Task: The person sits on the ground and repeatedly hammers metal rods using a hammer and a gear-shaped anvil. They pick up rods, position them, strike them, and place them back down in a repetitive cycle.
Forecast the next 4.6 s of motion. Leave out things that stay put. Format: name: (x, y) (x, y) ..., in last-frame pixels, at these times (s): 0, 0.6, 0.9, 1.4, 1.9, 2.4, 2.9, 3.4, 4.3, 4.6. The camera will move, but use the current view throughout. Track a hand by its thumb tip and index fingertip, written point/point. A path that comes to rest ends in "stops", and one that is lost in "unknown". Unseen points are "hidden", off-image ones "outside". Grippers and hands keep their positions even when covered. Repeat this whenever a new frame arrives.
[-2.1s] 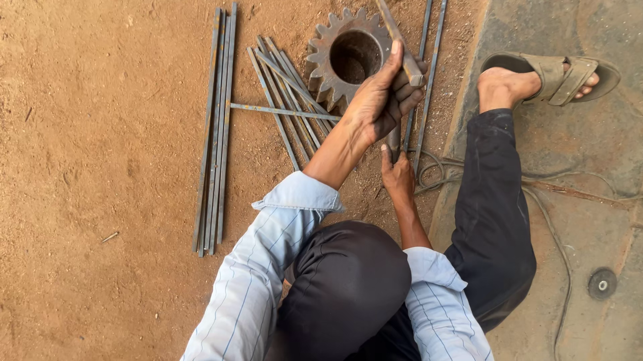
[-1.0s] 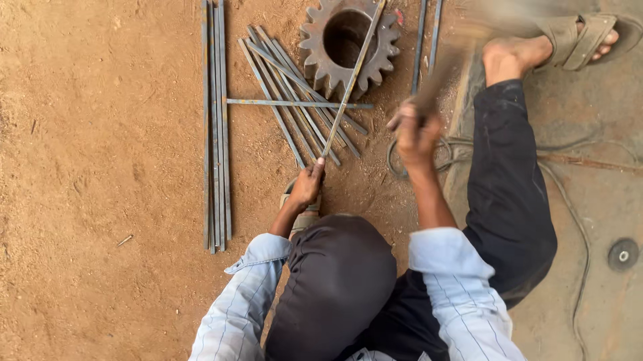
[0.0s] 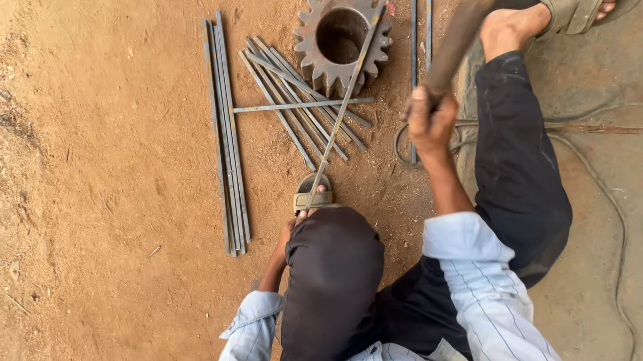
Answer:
hammer with wooden handle: (457, 45) (391, 76) (386, 48) (385, 49) (384, 50) (428, 50) (404, 49) (393, 79) (389, 45) (394, 84)
long square steel rod: (339, 122) (350, 72) (391, 20) (400, 15) (396, 21) (354, 77) (348, 84) (348, 63) (398, 18) (366, 46)
left hand: (305, 214)/(310, 226) (337, 119)/(354, 127) (386, 37)/(416, 40) (394, 22)/(428, 29) (388, 30)/(412, 53) (338, 143)/(339, 152) (323, 175)/(322, 178) (333, 136)/(344, 149) (391, 32)/(421, 42) (361, 91)/(376, 103)
right hand: (414, 97)/(411, 102) (387, 124)/(398, 134) (385, 129)/(397, 136) (382, 133)/(394, 134) (384, 130)/(390, 138) (414, 110)/(405, 115) (393, 103)/(394, 106) (390, 121)/(400, 134) (385, 126)/(398, 128) (385, 121)/(389, 137)

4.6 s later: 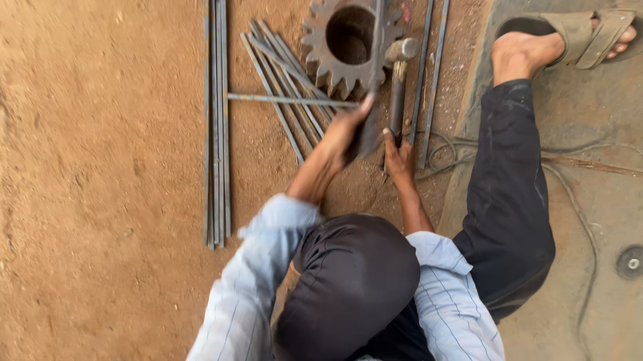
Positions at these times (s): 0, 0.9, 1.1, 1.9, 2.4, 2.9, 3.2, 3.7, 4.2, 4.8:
hammer with wooden handle: (398, 92) (421, 62) (433, 61) (395, 58) (397, 49) (397, 48) (398, 47) (398, 46) (395, 47) (397, 88)
long square steel rod: (378, 50) (344, 108) (342, 108) (399, 39) (430, 32) (434, 33) (432, 34) (426, 32) (418, 37) (348, 110)
left hand: (367, 97)/(380, 111) (294, 211)/(292, 234) (288, 218)/(285, 242) (391, 78)/(419, 81) (417, 36)/(443, 51) (418, 31)/(438, 57) (416, 34)/(440, 58) (408, 37)/(449, 33) (399, 39)/(442, 37) (296, 197)/(294, 222)
right hand: (385, 128)/(386, 145) (406, 115)/(404, 129) (405, 114)/(403, 118) (385, 130)/(392, 138) (387, 133)/(387, 147) (384, 133)/(388, 143) (383, 134)/(389, 141) (384, 132)/(384, 146) (385, 133)/(385, 147) (390, 123)/(391, 139)

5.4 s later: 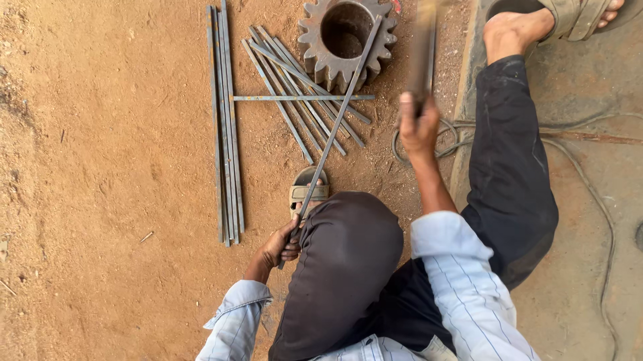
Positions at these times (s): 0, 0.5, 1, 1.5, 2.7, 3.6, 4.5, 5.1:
hammer with wooden handle: (422, 55) (489, 51) (427, 56) (392, 74) (448, 45) (382, 87) (383, 89) (384, 54)
long square steel rod: (333, 135) (327, 161) (332, 167) (336, 159) (319, 169) (245, 127) (339, 103) outside
left hand: (293, 215)/(288, 240) (279, 235)/(271, 260) (283, 251)/(285, 255) (281, 247)/(282, 242) (272, 256)/(268, 253) (231, 131)/(216, 103) (326, 127)/(325, 135) (386, 33)/(413, 35)
right hand: (404, 99)/(402, 102) (452, 99)/(444, 92) (414, 111)/(408, 120) (390, 113)/(401, 122) (427, 114)/(417, 112) (379, 123)/(388, 136) (379, 126)/(387, 144) (386, 133)/(392, 148)

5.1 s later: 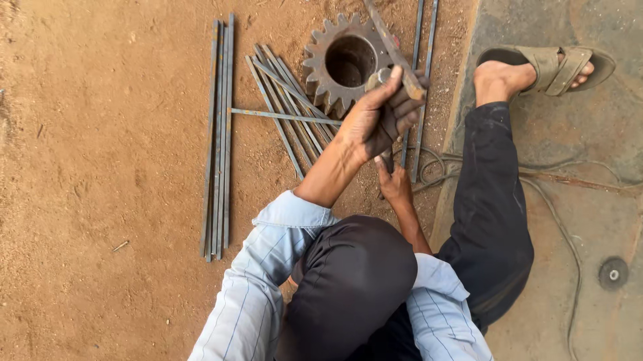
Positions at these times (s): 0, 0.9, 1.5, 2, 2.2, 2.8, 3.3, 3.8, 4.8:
hammer with wooden handle: (382, 85) (376, 88) (376, 87) (383, 121) (395, 109) (399, 104) (384, 119) (384, 120) (375, 122)
long square steel rod: (390, 42) (391, 53) (393, 54) (344, 112) (337, 144) (334, 149) (431, 89) stops
long square steel rod: (209, 138) (209, 138) (209, 138) (209, 138) (209, 138) (209, 138) (209, 138) (204, 131) (325, 99)
left hand: (394, 70)/(418, 74) (390, 71)/(416, 82) (391, 67)/(425, 71) (313, 177)/(312, 197) (296, 207)/(290, 230) (298, 204)/(295, 229) (298, 164)/(293, 163) (201, 191)/(190, 194) (314, 162)/(313, 168)
right hand: (378, 159)/(383, 174) (379, 158)/(382, 166) (377, 158)/(386, 162) (381, 153)/(378, 164) (392, 149)/(387, 161) (386, 148)/(387, 161) (383, 154)/(389, 165) (383, 155)/(388, 172) (373, 158)/(372, 171)

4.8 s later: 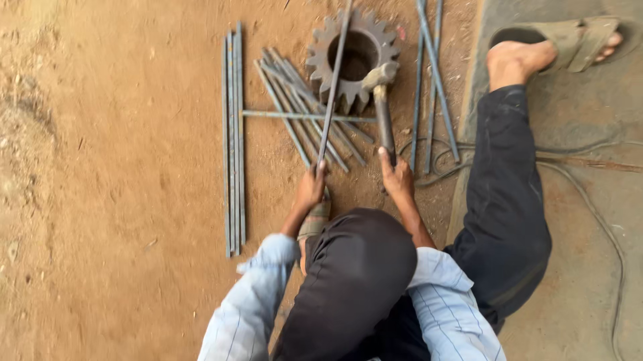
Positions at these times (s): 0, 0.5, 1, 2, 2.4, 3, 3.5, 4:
hammer with wooden handle: (384, 115) (388, 132) (387, 137) (384, 87) (402, 79) (396, 88) (398, 103) (398, 145)
long square steel rod: (333, 95) (382, 26) (388, 28) (345, 112) (345, 109) (328, 154) (365, 86) (392, 46)
left hand: (324, 159)/(324, 165) (369, 30)/(406, 21) (375, 29)/(411, 25) (324, 168)/(325, 182) (305, 205)/(307, 217) (290, 242)/(293, 248) (357, 115)/(372, 119) (384, 51)/(417, 51)
right hand: (383, 152)/(384, 165) (384, 155)/(387, 167) (382, 157)/(384, 170) (385, 122)/(386, 129) (389, 123)/(391, 123) (389, 131)/(398, 139) (390, 145)/(403, 155) (387, 151)/(400, 156)

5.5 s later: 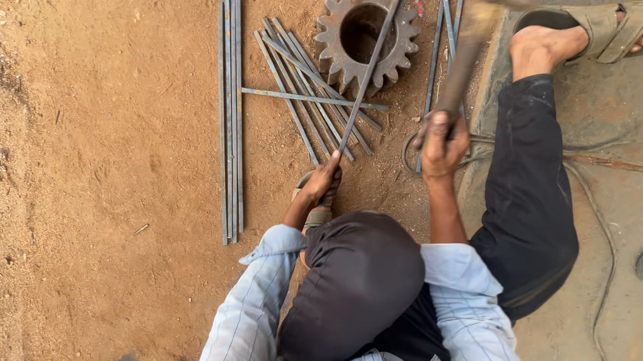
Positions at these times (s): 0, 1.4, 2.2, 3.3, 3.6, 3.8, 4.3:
hammer with wooden handle: (460, 68) (460, 39) (429, 19) (409, 69) (402, 74) (404, 75) (408, 74)
long square steel rod: (369, 72) (336, 128) (332, 136) (312, 109) (253, 126) (203, 151) (309, 91)
left hand: (337, 152)/(333, 176) (300, 228)/(298, 222) (284, 228)/(283, 218) (240, 182)/(249, 153) (118, 207)/(99, 193) (140, 133)/(134, 136) (297, 157)/(293, 159)
right hand: (438, 120)/(428, 121) (438, 66)/(435, 75) (419, 57)/(424, 62) (401, 114)/(406, 128) (395, 116)/(398, 130) (395, 116)/(399, 129) (400, 114)/(406, 126)

